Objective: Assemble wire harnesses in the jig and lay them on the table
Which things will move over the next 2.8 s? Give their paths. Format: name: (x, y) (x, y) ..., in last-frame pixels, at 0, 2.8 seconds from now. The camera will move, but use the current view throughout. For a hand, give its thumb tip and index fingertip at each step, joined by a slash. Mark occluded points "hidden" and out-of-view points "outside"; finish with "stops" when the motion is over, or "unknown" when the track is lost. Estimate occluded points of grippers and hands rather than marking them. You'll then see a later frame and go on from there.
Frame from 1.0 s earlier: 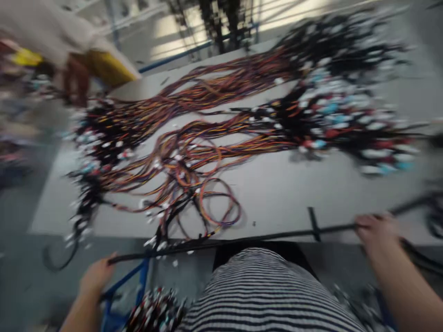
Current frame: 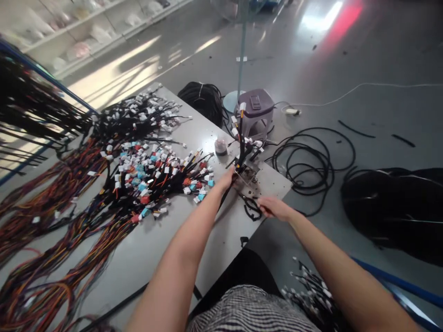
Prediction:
right hand: (257, 203)/(260, 210) (249, 202)/(249, 215)

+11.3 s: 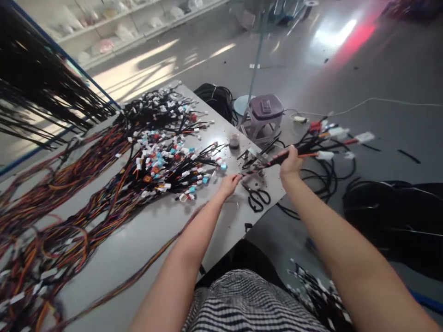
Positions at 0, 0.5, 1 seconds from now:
wire harness with black sleeve and white, red and blue connectors: (249, 172) (247, 162) (243, 164)
left hand: (240, 178)/(242, 182) (246, 166)/(244, 165) (248, 164)/(247, 167)
right hand: (289, 144)/(286, 153) (269, 126)/(268, 134) unknown

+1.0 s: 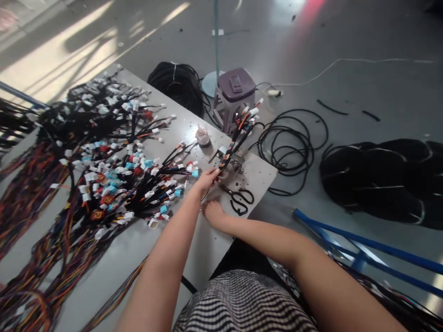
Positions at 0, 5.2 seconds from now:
wire harness with black sleeve and white, red and blue connectors: (219, 169) outside
left hand: (223, 169)/(224, 171) outside

